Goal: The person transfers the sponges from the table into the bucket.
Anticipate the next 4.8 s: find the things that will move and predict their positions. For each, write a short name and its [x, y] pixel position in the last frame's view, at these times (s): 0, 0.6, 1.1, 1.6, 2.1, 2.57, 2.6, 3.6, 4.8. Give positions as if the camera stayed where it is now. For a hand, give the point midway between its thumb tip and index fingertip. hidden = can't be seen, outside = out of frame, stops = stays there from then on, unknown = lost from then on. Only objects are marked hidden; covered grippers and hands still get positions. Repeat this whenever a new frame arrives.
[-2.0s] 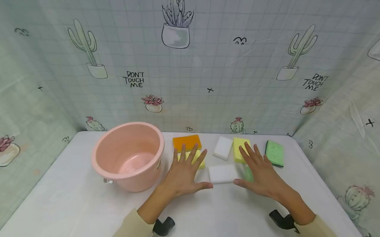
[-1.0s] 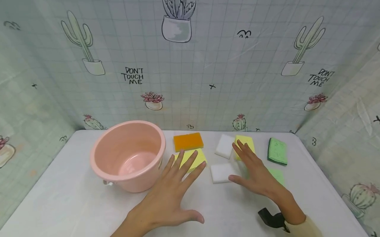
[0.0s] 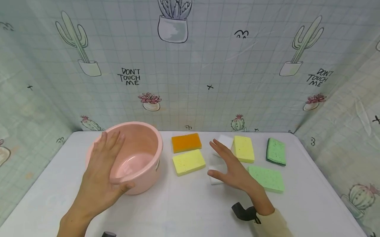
pink plastic bucket: [126, 157] [126, 157] [126, 157] [127, 158] [135, 163] stops
yellow sponge: [189, 162] [189, 162] [189, 162] [189, 162] [189, 162] [189, 162] [189, 162] [190, 163] [190, 139]
left hand: [125, 161] [104, 151] [97, 146] [99, 150] [107, 156] stops
right hand: [209, 158] [200, 154] [198, 157] [195, 164] [194, 164] [195, 163] [195, 163] [198, 165] [201, 144]

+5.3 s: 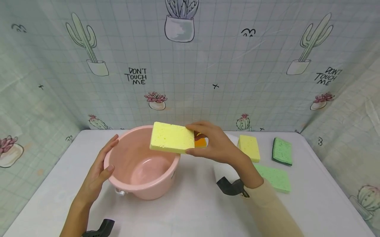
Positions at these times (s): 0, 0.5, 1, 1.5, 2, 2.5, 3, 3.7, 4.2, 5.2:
yellow sponge: [172, 138] [149, 145] [142, 153] [136, 157] [137, 157] [151, 172] stops
orange sponge: [198, 142] [198, 142] [198, 142] [198, 142] [198, 142] [198, 142] [198, 142] [198, 142] [198, 142] [190, 142]
right hand: [185, 141] [162, 146] [154, 155] [146, 157] [145, 153] [147, 153] [157, 144] [177, 140] [190, 139] [197, 144]

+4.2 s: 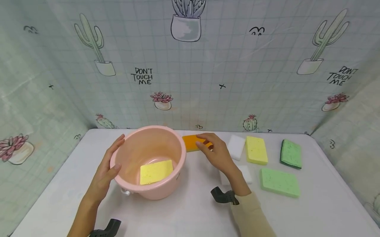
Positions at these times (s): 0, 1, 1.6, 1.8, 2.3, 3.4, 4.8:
orange sponge: [197, 143] [196, 143] [196, 145] [195, 147] [196, 147] [197, 144] [197, 129]
right hand: [196, 140] [202, 145] [204, 144] [203, 145] [201, 150] [204, 149] [208, 136]

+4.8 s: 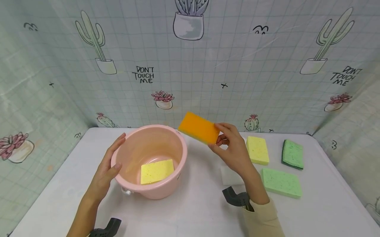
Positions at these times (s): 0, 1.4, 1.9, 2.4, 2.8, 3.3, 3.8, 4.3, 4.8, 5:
orange sponge: [199, 129] [151, 150] [145, 158] [144, 159] [144, 159] [143, 159] [152, 171] stops
right hand: [210, 136] [164, 150] [158, 154] [155, 155] [152, 154] [151, 153] [164, 150] [192, 148] [208, 151] [211, 154]

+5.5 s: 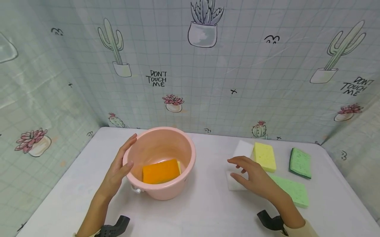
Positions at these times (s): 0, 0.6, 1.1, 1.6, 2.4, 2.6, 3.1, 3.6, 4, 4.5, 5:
white sponge: [243, 181] [243, 181] [246, 177] [246, 176] [245, 175] [245, 175] [243, 172] [241, 170] [236, 161] [228, 152] [217, 151]
right hand: [229, 169] [241, 178] [246, 179] [250, 180] [252, 180] [252, 180] [253, 177] [251, 175] [246, 167] [238, 158] [228, 157]

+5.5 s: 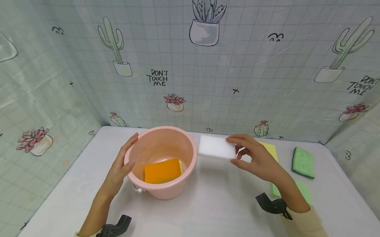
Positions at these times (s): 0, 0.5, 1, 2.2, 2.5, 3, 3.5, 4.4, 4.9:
white sponge: [217, 147] [212, 145] [191, 148] [155, 161] [154, 163] [154, 163] [156, 165] [161, 174] [161, 174]
right hand: [229, 152] [224, 150] [204, 152] [167, 161] [167, 161] [166, 161] [165, 161] [165, 162] [179, 156]

